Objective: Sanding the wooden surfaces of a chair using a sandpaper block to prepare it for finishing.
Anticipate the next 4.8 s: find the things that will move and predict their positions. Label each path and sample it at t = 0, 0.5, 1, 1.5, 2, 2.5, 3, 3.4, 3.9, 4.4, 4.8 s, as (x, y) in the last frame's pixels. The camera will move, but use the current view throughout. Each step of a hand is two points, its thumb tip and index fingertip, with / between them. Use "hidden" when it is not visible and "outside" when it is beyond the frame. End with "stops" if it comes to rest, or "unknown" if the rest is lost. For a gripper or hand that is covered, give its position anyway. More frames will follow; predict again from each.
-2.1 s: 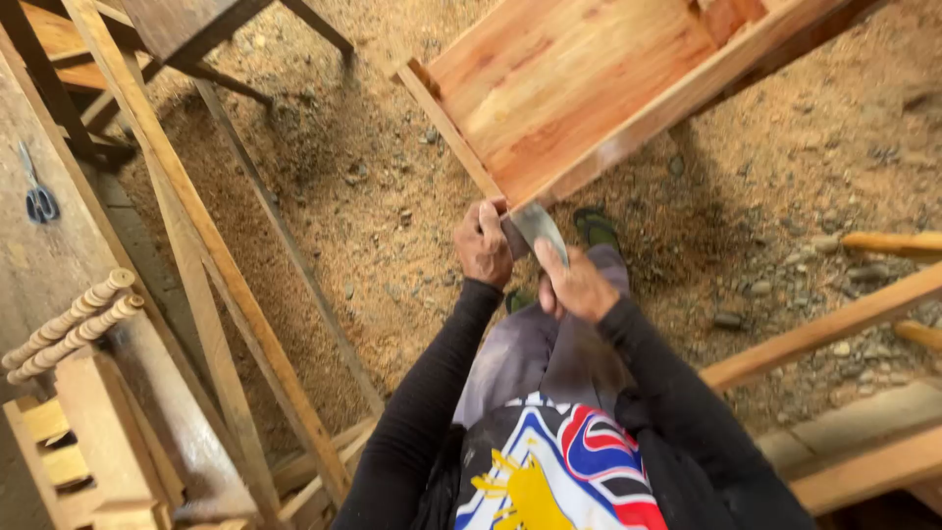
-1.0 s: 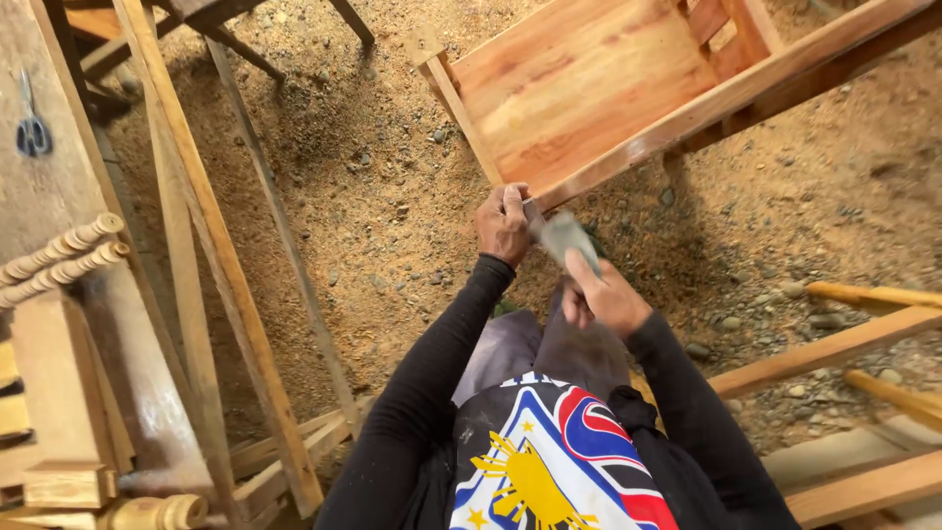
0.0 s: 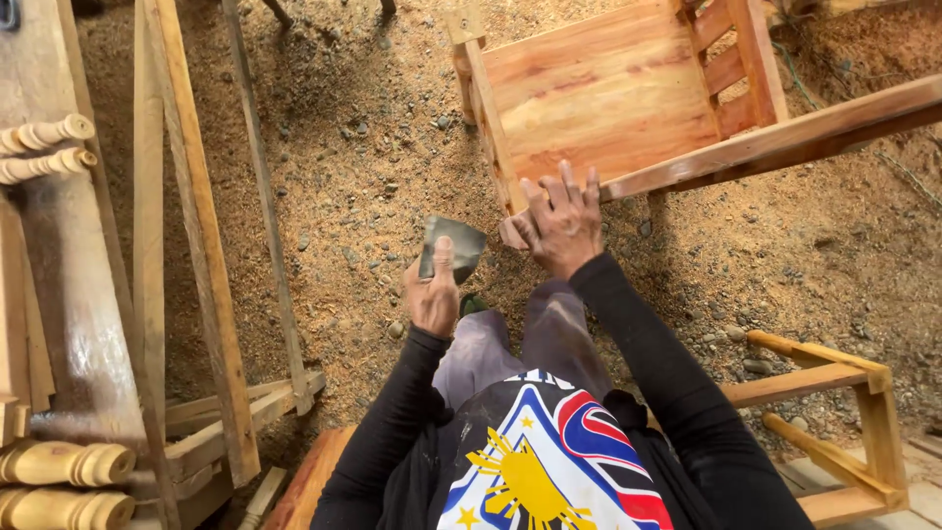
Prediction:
reddish wooden armchair: (618, 118) (585, 109) (592, 109) (625, 130) (632, 137) (684, 134) (708, 121) (697, 112) (673, 99) (663, 106) (657, 94)
gray sandpaper piece: (452, 247) (496, 209) (543, 198) (516, 243) (551, 196) (676, 166) (751, 134) (563, 188) (585, 160) (657, 134) (659, 124)
left hand: (442, 242)/(454, 268) (497, 198)/(485, 167) (551, 211)/(536, 159) (505, 273)/(508, 242) (557, 217)/(545, 185) (737, 181)/(759, 138) (775, 157)/(823, 110) (575, 201)/(552, 173) (596, 151)/(591, 148) (679, 156)/(674, 115) (689, 141)/(679, 101)
right hand: (515, 218)/(527, 174) (533, 153)/(534, 149) (706, 43)/(713, 57) (756, 66)/(757, 68) (837, 62)/(816, 76) (854, 68)/(812, 85) (825, 70)/(786, 92) (813, 60)/(778, 81) (817, 46)/(777, 67) (812, 45)/(774, 69) (826, 41)/(787, 63)

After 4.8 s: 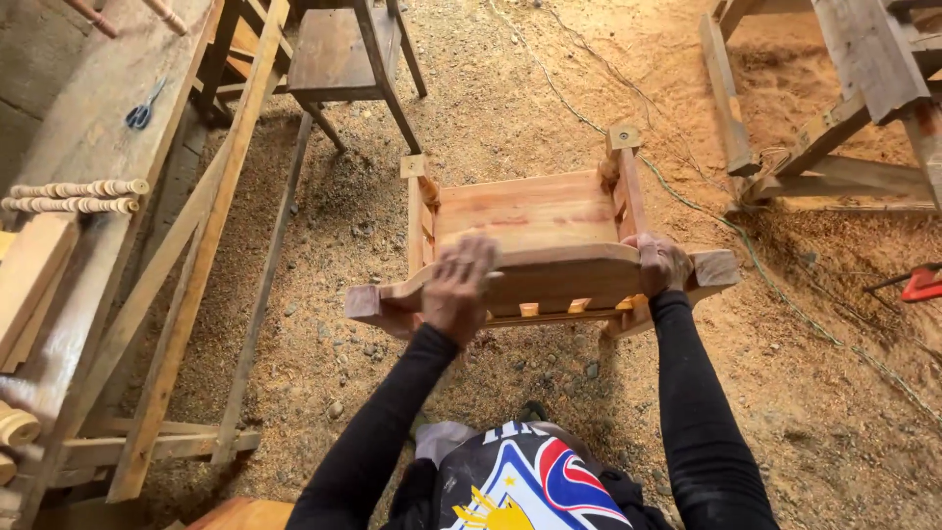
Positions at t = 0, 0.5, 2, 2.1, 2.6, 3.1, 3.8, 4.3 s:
reddish wooden armchair: (530, 247) (527, 244) (585, 204) (592, 203) (592, 210) (579, 195) (580, 168) (580, 168)
gray sandpaper piece: (471, 253) (463, 263) hidden hidden hidden hidden (500, 186) (530, 209)
left hand: (496, 274)/(487, 242) (475, 261)/(468, 240) (488, 213)/(478, 227) (488, 216)/(478, 228) (493, 222)/(482, 237) (500, 209)/(489, 232) (499, 182)/(491, 176) (529, 186)/(520, 187)
right hand: (648, 245)/(632, 255) (641, 236)/(623, 245) (739, 221)/(722, 210) (741, 216)/(724, 205) outside unknown

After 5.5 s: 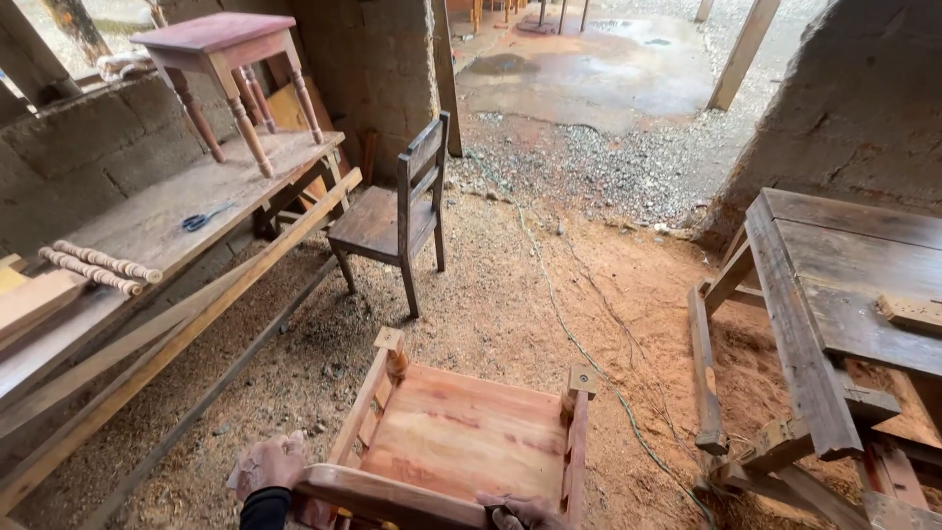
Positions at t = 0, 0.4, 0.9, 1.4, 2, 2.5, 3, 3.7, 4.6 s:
reddish wooden armchair: (459, 456) (452, 475) (454, 466) (424, 470) (427, 450) (417, 440) (423, 439) (440, 442) (472, 450)
gray sandpaper piece: (503, 517) outside hidden hidden outside outside (352, 529) (362, 527) outside
left hand: (304, 427)/(295, 440) (290, 446)/(282, 467) (296, 471)/(282, 483) (292, 489)/(275, 498) (296, 493)/(286, 499) (297, 494)/(285, 496) (297, 494)/(286, 498) (302, 493)/(293, 503) (305, 499)/(299, 501)
right hand: (498, 515)/(483, 497) outside/(465, 523) (398, 508)/(379, 522) (382, 514)/(356, 515) (428, 529)/outside (378, 520)/outside (366, 525)/outside (376, 526)/outside outside

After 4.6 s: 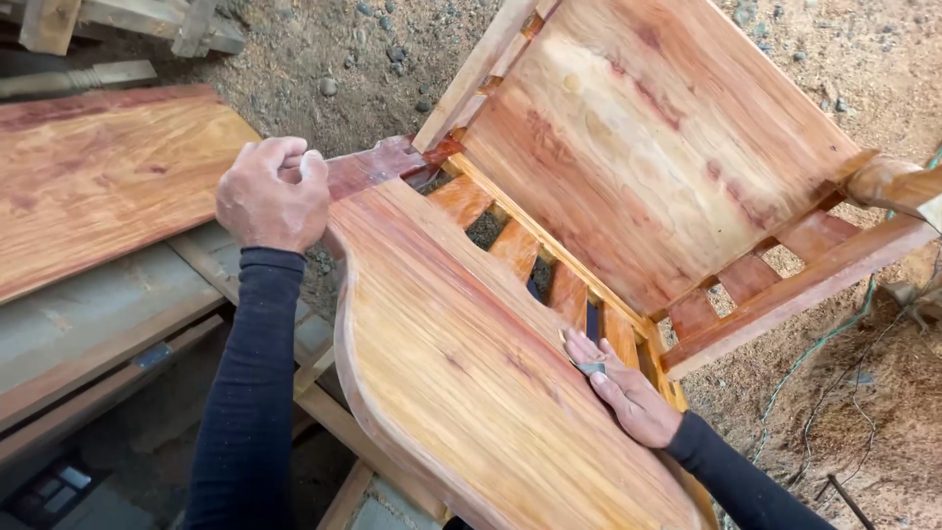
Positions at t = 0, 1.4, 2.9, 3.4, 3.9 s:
reddish wooden armchair: (589, 228) (583, 197) (606, 210) (613, 221) (556, 245)
gray sandpaper piece: (583, 358) (431, 211) hidden hidden (508, 267)
left hand: (308, 154)/(301, 149) (295, 145)/(287, 139) (298, 143)/(291, 132) (374, 92)/(366, 85) (361, 77)/(353, 88)
right hand: (587, 366)/(558, 330) (440, 225)/(418, 201) (424, 221)/(415, 219) (449, 193)/(442, 199) (603, 284)/(549, 261)

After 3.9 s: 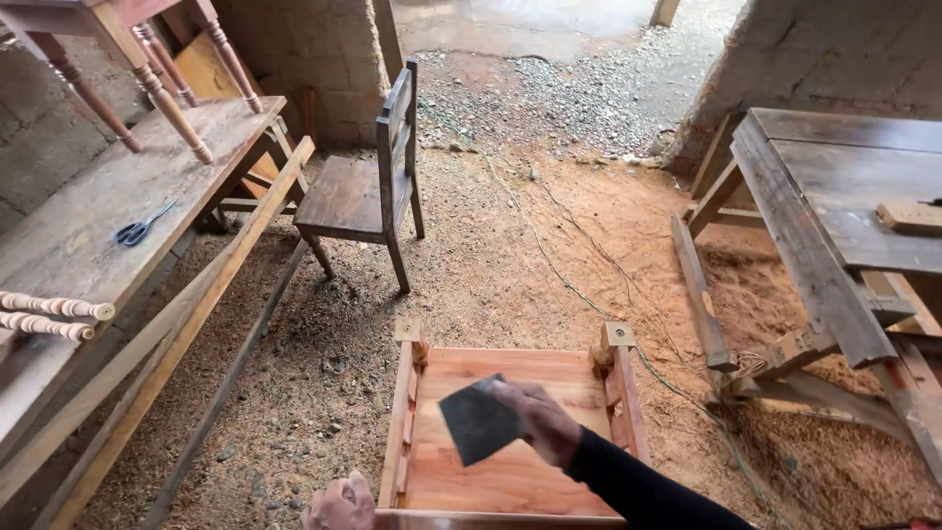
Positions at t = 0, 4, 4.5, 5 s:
reddish wooden armchair: (508, 471) hidden hidden (544, 476)
gray sandpaper piece: (480, 418) outside outside outside
left hand: (355, 474)/(348, 491) outside outside outside

